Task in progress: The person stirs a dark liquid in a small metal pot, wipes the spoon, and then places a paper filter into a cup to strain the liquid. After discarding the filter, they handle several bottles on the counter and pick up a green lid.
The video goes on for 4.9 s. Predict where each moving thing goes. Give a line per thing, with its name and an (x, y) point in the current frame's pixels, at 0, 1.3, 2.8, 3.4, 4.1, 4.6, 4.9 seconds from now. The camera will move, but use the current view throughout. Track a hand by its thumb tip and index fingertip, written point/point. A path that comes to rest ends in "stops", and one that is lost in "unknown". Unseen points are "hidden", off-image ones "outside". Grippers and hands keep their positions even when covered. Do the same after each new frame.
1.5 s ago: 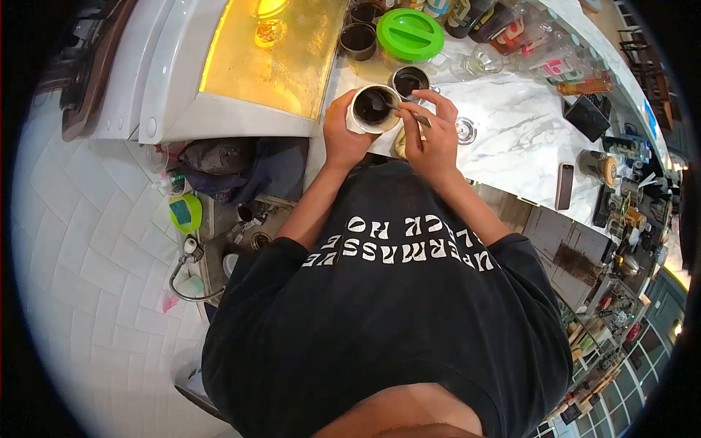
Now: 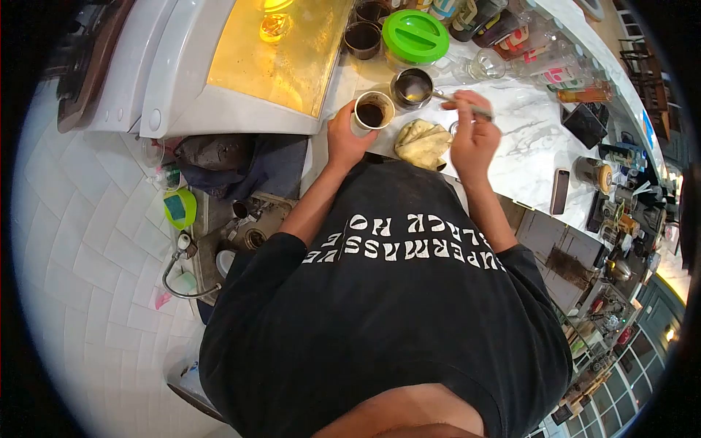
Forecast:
metal spoon: (446, 99) (386, 106) stops
clear pitcher with green lid: (415, 41) (415, 41) (415, 41) (415, 41) (412, 38) (461, 32) (494, 63)
left hand: (377, 131)/(359, 101) (372, 155)/(350, 134) (507, 253)/(511, 236) (450, 202)/(447, 182) (394, 171)/(368, 159) (371, 156)/(353, 141) (359, 148)/(348, 134)
right hand: (456, 104)/(452, 100) (467, 153)/(464, 147) (536, 252)/(535, 245) (498, 179)/(496, 171) (432, 41)/(439, 54) (491, 40)/(493, 54) (524, 65)/(529, 66)

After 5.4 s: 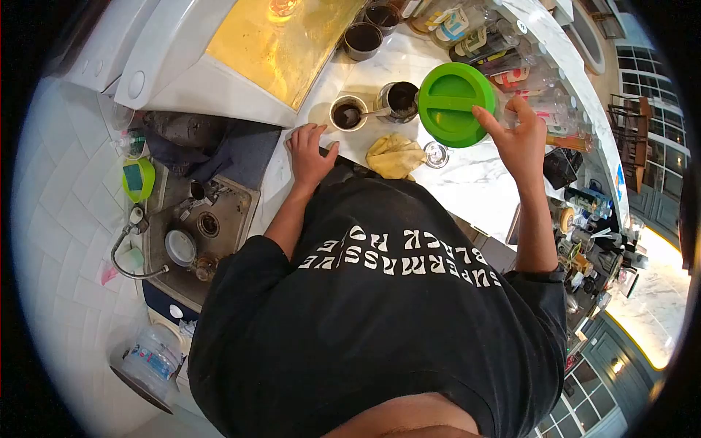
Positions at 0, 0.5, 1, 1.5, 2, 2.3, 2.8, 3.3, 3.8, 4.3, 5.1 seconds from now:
right hand: (477, 110)/(506, 116) (464, 108)/(497, 116) (459, 104)/(494, 110) (456, 104)/(489, 105) (456, 102)/(489, 101) (455, 102)/(487, 99) (457, 102)/(490, 98) (460, 103)/(492, 94) (458, 102)/(487, 90) stops

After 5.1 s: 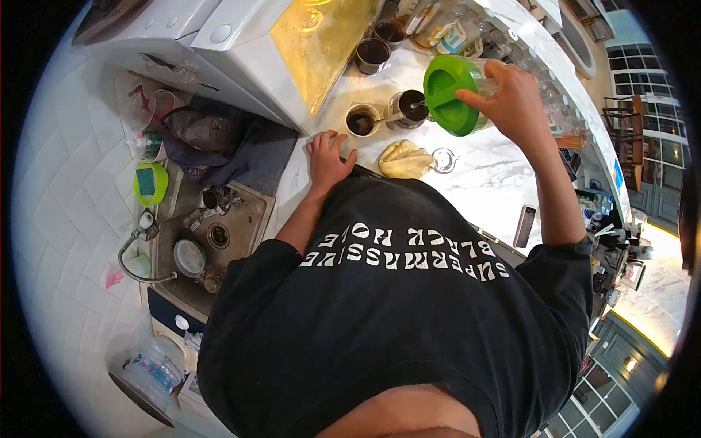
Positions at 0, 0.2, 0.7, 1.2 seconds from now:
right hand: (462, 94)/(487, 84) (461, 93)/(486, 84) (458, 94)/(482, 83) (475, 95)/(496, 99)

